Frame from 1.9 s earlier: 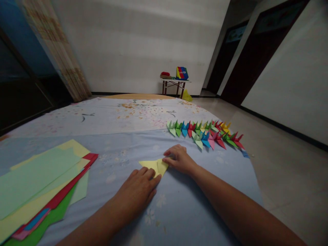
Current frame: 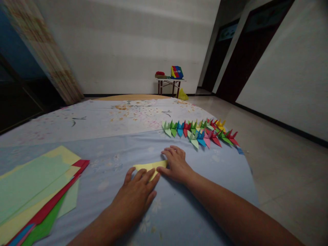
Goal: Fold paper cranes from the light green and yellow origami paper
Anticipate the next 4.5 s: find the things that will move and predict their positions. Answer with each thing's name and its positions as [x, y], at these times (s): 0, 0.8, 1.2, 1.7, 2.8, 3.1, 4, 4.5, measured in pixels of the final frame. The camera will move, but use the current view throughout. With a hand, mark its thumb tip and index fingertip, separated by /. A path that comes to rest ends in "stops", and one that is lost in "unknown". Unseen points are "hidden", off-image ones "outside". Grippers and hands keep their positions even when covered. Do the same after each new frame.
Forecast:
folded yellow origami paper: [152, 169] [152, 170] [153, 169] [152, 170] [150, 171] [151, 171] [151, 161] [147, 161]
left hand: [154, 191]/[161, 177] [154, 191]/[162, 176] [154, 190]/[162, 177] [150, 197]/[157, 187] [146, 195]/[154, 183] [134, 180]/[137, 170] [150, 173]/[149, 172] [153, 163]/[146, 156]
right hand: [159, 169]/[161, 153] [159, 170]/[162, 152] [171, 155]/[172, 144] [161, 169]/[163, 154] [158, 174]/[158, 161] [157, 175]/[158, 161] [160, 166]/[162, 164] [156, 172]/[155, 169]

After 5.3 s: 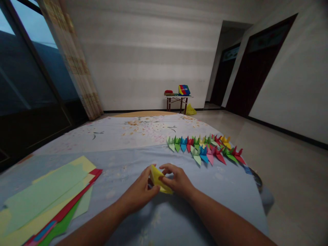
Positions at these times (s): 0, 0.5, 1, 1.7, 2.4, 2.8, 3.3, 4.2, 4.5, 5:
folded yellow origami paper: [159, 180] [161, 180] [159, 189] [161, 189] [161, 188] [161, 189] [162, 190] [163, 192] [163, 192] [165, 190]
left hand: [159, 185]/[156, 166] [156, 183]/[158, 168] [149, 198]/[159, 179] [154, 194]/[160, 182] [152, 182]/[159, 177] [152, 188]/[159, 180] [155, 193]/[162, 183] [156, 194]/[164, 183] [156, 193]/[164, 184] [159, 192]/[165, 183]
right hand: [162, 178]/[159, 171] [166, 172]/[161, 169] [165, 183]/[160, 181] [168, 181]/[164, 179] [171, 177]/[167, 176] [168, 188]/[163, 181] [168, 197]/[163, 191] [166, 183]/[160, 179] [167, 184]/[163, 181] [179, 189]/[175, 188]

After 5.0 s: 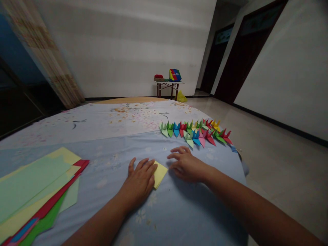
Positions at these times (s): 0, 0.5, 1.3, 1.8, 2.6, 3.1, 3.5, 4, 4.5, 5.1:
folded yellow origami paper: [159, 174] [155, 174] [154, 174] [155, 175] [155, 173] [155, 173] [151, 177] [153, 174] stops
left hand: [154, 176]/[159, 167] [152, 184]/[151, 173] [157, 192]/[157, 175] [155, 197]/[159, 179] [154, 197]/[159, 183] [155, 199]/[159, 184] [156, 201]/[159, 184] [154, 200]/[160, 184] [154, 200]/[160, 184] [152, 194]/[158, 182]
right hand: [173, 171]/[169, 171] [160, 168]/[155, 165] [157, 166]/[152, 160] [159, 168]/[153, 161] [169, 154]/[160, 150] [169, 156]/[159, 156] [153, 175]/[147, 169] [157, 176]/[151, 165] [164, 171]/[160, 168] [161, 168]/[156, 162]

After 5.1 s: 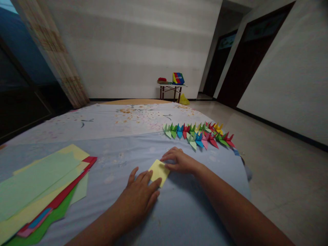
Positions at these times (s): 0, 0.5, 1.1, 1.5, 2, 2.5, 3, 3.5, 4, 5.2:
left hand: [157, 191]/[162, 181] [151, 179]/[157, 176] [155, 181]/[161, 178] [157, 186]/[160, 180] [158, 184]/[160, 180] [156, 182]/[161, 180] [157, 184]/[161, 185] [156, 185]/[159, 185] [157, 185]/[163, 185] [157, 191]/[164, 184]
right hand: [165, 167]/[160, 161] [171, 173]/[164, 167] [170, 171]/[165, 169] [172, 175]/[166, 170] [171, 172]/[167, 170] [169, 170]/[167, 171] [163, 167]/[162, 168] [161, 167]/[161, 168] [161, 167]/[161, 168] [164, 167]/[164, 167]

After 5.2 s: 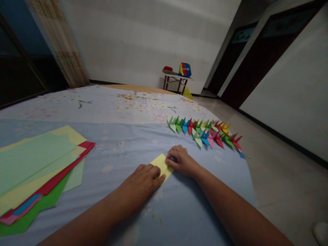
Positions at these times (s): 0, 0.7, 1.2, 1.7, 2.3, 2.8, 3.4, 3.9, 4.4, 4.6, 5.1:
right hand: [167, 162]/[167, 162] [167, 163]/[167, 162] [167, 163]/[167, 161] [166, 162]/[167, 161] [167, 161]/[166, 156] [165, 167]/[165, 151] [167, 171]/[166, 150] [168, 165]/[168, 148] [168, 162]/[169, 155] [167, 164]/[168, 160] [165, 162]/[165, 159]

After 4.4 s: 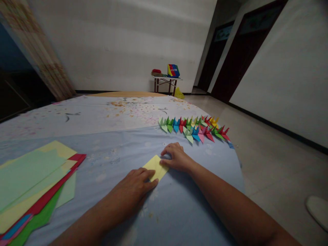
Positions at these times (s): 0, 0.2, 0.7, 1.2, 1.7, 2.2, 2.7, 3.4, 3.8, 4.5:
left hand: [148, 190]/[161, 184] [148, 193]/[161, 188] [142, 177]/[152, 171] [148, 177]/[151, 174] [145, 179]/[148, 174] [149, 168]/[149, 171] [148, 166]/[148, 166] [161, 191]/[155, 171] [157, 182]/[155, 167] [151, 183]/[155, 167]
right hand: [161, 163]/[162, 156] [160, 164]/[161, 161] [158, 163]/[158, 160] [156, 173]/[156, 168] [158, 181]/[155, 169] [156, 174]/[156, 170] [157, 170]/[154, 164] [161, 165]/[156, 166] [164, 168]/[159, 165] [162, 168]/[157, 165]

